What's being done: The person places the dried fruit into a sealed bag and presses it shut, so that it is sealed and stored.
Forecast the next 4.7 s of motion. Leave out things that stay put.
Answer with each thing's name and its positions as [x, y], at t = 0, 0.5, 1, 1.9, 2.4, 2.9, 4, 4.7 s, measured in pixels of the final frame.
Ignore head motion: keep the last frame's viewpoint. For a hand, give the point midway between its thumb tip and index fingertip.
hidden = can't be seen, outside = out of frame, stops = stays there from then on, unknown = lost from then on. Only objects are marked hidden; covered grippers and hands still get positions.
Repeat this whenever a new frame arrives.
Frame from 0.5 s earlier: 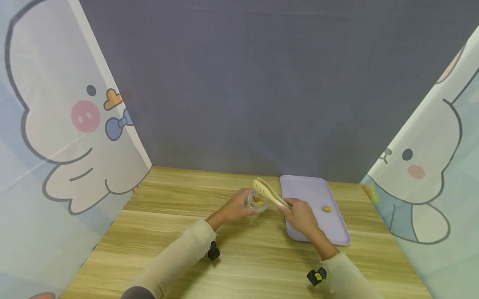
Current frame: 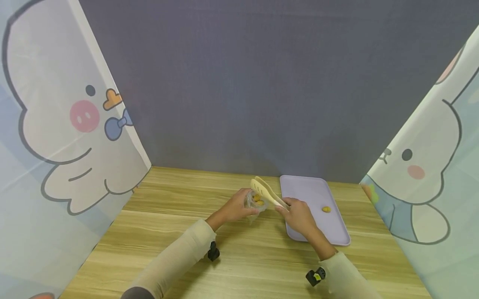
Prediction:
cream plastic tongs: [286, 207] [295, 207] [308, 208] [342, 218] [351, 225] [352, 227] [351, 227] [341, 220]
right hand: [279, 207] [289, 207] [305, 209] [340, 217] [350, 223] [352, 226] [350, 226] [341, 220]

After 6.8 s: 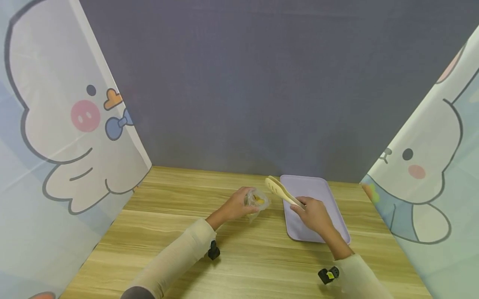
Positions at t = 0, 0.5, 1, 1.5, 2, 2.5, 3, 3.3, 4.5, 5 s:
cream plastic tongs: [299, 205] [292, 204] [287, 204] [287, 203] [303, 199] [327, 199] [345, 204] [351, 208] [360, 224] [360, 225]
right hand: [295, 206] [286, 205] [281, 206] [281, 204] [299, 199] [324, 199] [343, 205] [349, 208] [361, 224] [359, 229]

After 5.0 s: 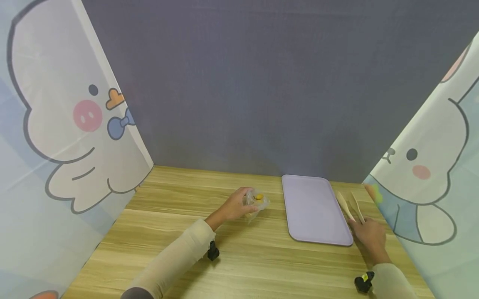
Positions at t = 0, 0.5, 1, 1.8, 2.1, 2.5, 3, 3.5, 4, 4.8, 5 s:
clear zip bag of dried fruit: [257, 202] [256, 202] [258, 202] [259, 202] [261, 203] [261, 204] [261, 204] [266, 204] stops
left hand: [257, 201] [257, 201] [258, 200] [259, 200] [262, 201] [264, 203] [263, 203] [262, 205] [258, 209] [259, 214] [261, 216]
right hand: [362, 229] [366, 219] [337, 205] [279, 204] [270, 206] [266, 213] [266, 211] [271, 199] [275, 197] stops

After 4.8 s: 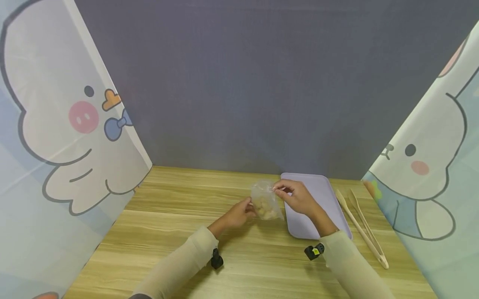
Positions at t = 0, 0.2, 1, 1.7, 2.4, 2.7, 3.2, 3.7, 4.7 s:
clear zip bag of dried fruit: [266, 201] [267, 201] [267, 201] [268, 195] [269, 196] [271, 198] [260, 195] [263, 187] [263, 185]
left hand: [258, 213] [259, 214] [248, 218] [251, 219] [255, 187] [255, 192] [253, 183] [255, 173] [245, 167]
right hand: [275, 194] [275, 194] [287, 191] [287, 181] [282, 183] [282, 183] [281, 186] [272, 209] [274, 214]

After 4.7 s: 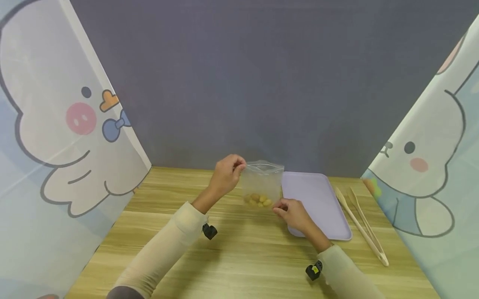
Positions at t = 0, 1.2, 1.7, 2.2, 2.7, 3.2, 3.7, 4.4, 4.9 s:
clear zip bag of dried fruit: [263, 184] [263, 193] [268, 196] [263, 196] [265, 198] [265, 199] [266, 200] [263, 201] [261, 203]
left hand: [244, 167] [246, 175] [248, 183] [250, 183] [254, 186] [256, 189] [257, 190] [261, 191] [262, 191]
right hand: [274, 213] [280, 183] [281, 184] [283, 184] [280, 185] [280, 186] [274, 189] [270, 191] [266, 192]

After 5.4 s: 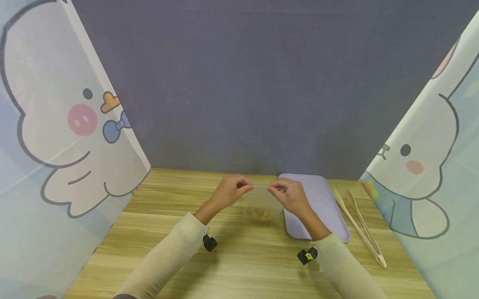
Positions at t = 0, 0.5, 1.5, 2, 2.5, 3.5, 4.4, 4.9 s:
clear zip bag of dried fruit: [263, 203] [260, 203] [259, 201] [260, 203] [260, 204] [256, 216] stops
left hand: [252, 191] [256, 191] [251, 189] [249, 191] [246, 192] [239, 192] [246, 196] [245, 204]
right hand: [268, 192] [259, 190] [280, 193] [286, 196] [285, 196] [277, 199] [268, 199] [266, 207]

